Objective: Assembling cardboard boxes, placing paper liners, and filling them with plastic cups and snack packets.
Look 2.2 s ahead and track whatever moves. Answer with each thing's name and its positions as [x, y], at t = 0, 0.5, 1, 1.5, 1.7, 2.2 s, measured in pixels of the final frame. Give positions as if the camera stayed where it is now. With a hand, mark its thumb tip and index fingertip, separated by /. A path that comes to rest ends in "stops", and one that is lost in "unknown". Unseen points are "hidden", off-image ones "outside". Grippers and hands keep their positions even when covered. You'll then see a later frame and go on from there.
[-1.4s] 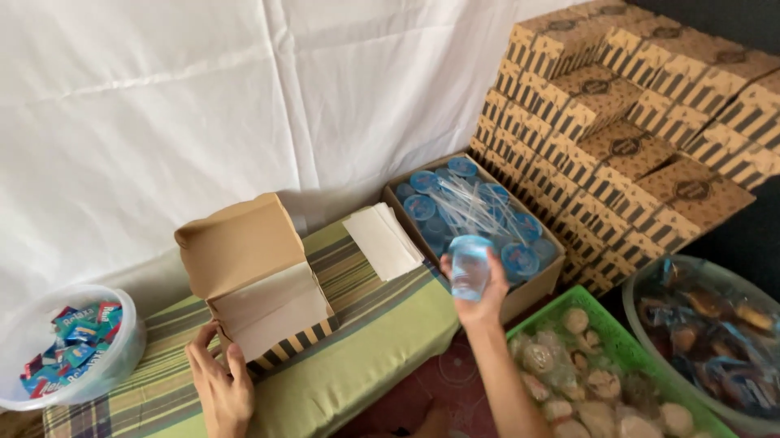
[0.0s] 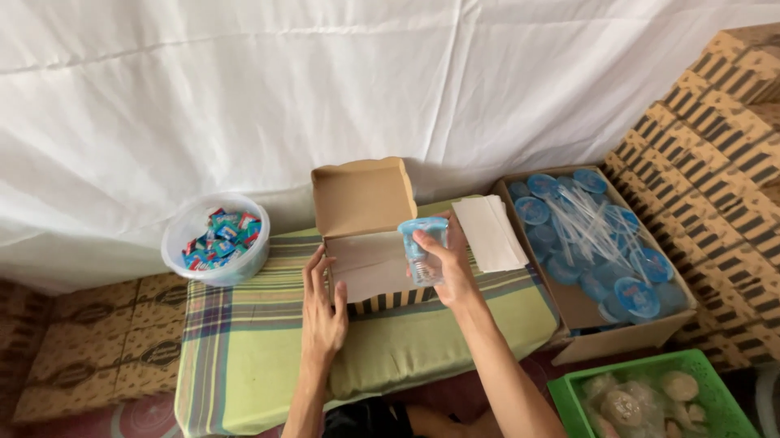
clear plastic cup with blue lid: [424, 249] [368, 263] [344, 277] [353, 278] stops
left hand: [342, 283]/[335, 260] [378, 302]/[332, 257] [380, 303]/[340, 256] [382, 304]/[346, 257] [383, 304]/[348, 259] [382, 307]/[351, 260]
right hand: [418, 236]/[430, 228] [348, 250]/[370, 241] [333, 274]/[348, 260] [354, 249]/[360, 235] [404, 226]/[415, 255] [566, 262]/[576, 253]

